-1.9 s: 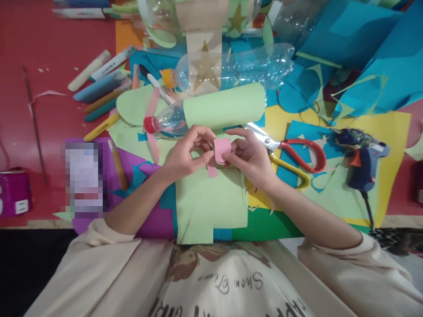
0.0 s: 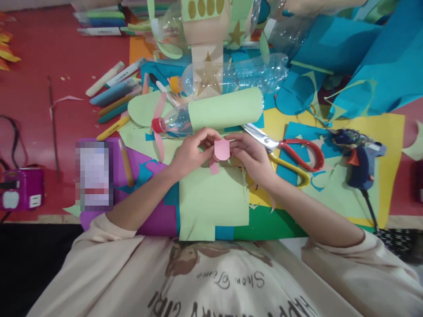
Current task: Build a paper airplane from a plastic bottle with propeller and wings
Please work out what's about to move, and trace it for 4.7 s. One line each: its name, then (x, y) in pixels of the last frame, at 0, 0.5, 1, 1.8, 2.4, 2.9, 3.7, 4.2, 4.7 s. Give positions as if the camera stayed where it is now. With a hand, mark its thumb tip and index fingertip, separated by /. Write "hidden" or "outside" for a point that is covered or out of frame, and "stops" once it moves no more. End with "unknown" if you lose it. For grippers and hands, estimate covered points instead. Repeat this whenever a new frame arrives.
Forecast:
left hand: (223, 147)/(221, 144) (228, 153)/(222, 150) (224, 147)/(214, 151) (220, 148)/(216, 151) (218, 146)/(210, 156) stops
right hand: (228, 147)/(225, 141) (221, 153)/(225, 156) (220, 156)/(226, 162) (224, 148)/(228, 159) (224, 146)/(229, 158) (219, 151)/(228, 158) (221, 151)/(228, 158) (222, 151)/(231, 160) (226, 148)/(230, 159)

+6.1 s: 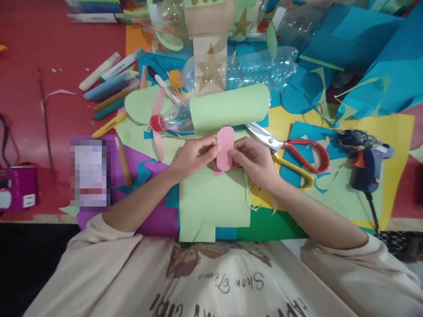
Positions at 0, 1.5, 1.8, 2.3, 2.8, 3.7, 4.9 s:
pink rounded paper cutout: (225, 148) (222, 148) (224, 157) stops
left hand: (221, 148)/(212, 159) (220, 149)/(217, 149) (220, 157)/(218, 149) (226, 153)/(210, 162) (225, 151)/(208, 161) (224, 149)/(206, 161) (228, 153)/(215, 164)

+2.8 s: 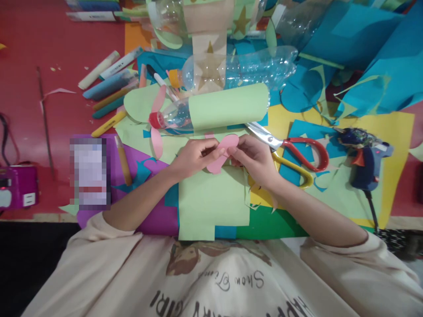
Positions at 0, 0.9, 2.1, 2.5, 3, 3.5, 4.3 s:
left hand: (224, 150)/(207, 159) (223, 147)/(206, 159) (227, 152)/(214, 163) (223, 153)/(211, 161) (222, 156)/(212, 163) (224, 153)/(218, 161) (223, 152)/(215, 159)
right hand: (228, 148)/(231, 153) (222, 154)/(229, 160) (224, 151)/(231, 160) (227, 149)/(230, 158) (222, 156)/(230, 161) (223, 155)/(228, 158) (227, 155)/(231, 159)

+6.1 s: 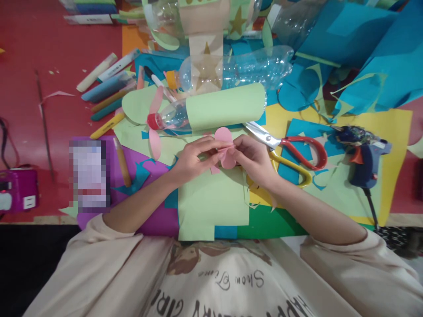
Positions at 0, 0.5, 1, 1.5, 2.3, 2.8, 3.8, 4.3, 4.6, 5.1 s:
pink rounded paper cutout: (225, 148) (226, 147) (224, 147) (224, 148) (224, 149) (222, 152) (229, 142) (219, 145) (222, 152) (225, 162)
left hand: (226, 156)/(230, 151) (223, 156)/(234, 153) (217, 153)/(232, 150) (222, 153)/(222, 152) (225, 155)/(214, 137) (220, 153)/(215, 146) (222, 155)/(217, 155) (220, 149)/(213, 154) (217, 150)/(209, 157) (223, 158)/(224, 158)
right hand: (226, 150)/(231, 155) (231, 148)/(230, 153) (226, 151)/(228, 153) (223, 152)/(229, 155) (224, 151)/(229, 156) (222, 153)/(228, 157) (230, 146)/(234, 152) (224, 158)/(224, 159) (222, 156)/(228, 155) (225, 154)/(226, 160)

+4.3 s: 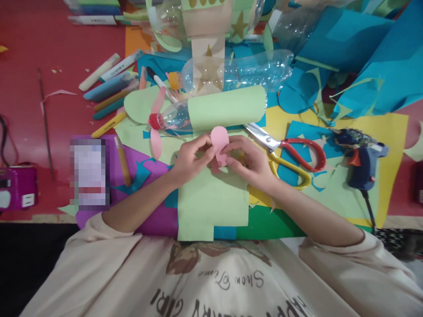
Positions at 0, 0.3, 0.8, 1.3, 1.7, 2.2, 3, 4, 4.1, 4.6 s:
pink rounded paper cutout: (220, 145) (222, 152) (225, 162) (226, 162) (224, 163) (223, 159) (221, 161) (222, 160) (221, 157) (225, 157)
left hand: (221, 149)/(214, 155) (218, 150)/(210, 157) (224, 158)/(225, 158) (221, 158)/(223, 159) (220, 158)/(225, 157) (223, 157)/(225, 153) (223, 155)/(223, 154) (226, 155)/(222, 157) (224, 153)/(220, 155) (215, 151)/(216, 155)
right hand: (224, 158)/(224, 159) (223, 156)/(228, 156) (225, 154)/(226, 160) (225, 154)/(226, 160) (225, 155)/(227, 160) (226, 154)/(227, 157) (225, 154)/(226, 157) (226, 154)/(227, 156) (228, 153)/(228, 155) (231, 152)/(231, 156)

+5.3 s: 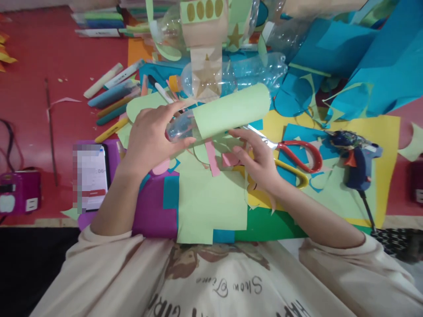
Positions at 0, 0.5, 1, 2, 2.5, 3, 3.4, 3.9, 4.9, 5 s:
pink rounded paper cutout: (229, 159) (232, 156) (236, 155) (245, 154) stops
green-wrapped bottle with red cap and pink propeller: (213, 118) (218, 123) (220, 133) (220, 147) (223, 152) (227, 161) stops
dark blue hot glue gun: (359, 160) (359, 160) (359, 160) (359, 160) (358, 158) (410, 154) (342, 116) (288, 120) (300, 122) (302, 122)
left hand: (194, 145)/(189, 105) (208, 150)/(220, 134) (215, 160)/(221, 146) (220, 171)/(229, 147) (222, 187)/(231, 156) (226, 196)/(234, 165) stops
right hand: (232, 149)/(226, 134) (233, 148)/(229, 126) (233, 145)/(234, 127) (289, 147)/(293, 139) (339, 171)/(363, 174) (385, 146)/(396, 165) (310, 132)/(314, 130) (263, 134)/(275, 143) (275, 138)/(285, 147) (277, 137)/(280, 142)

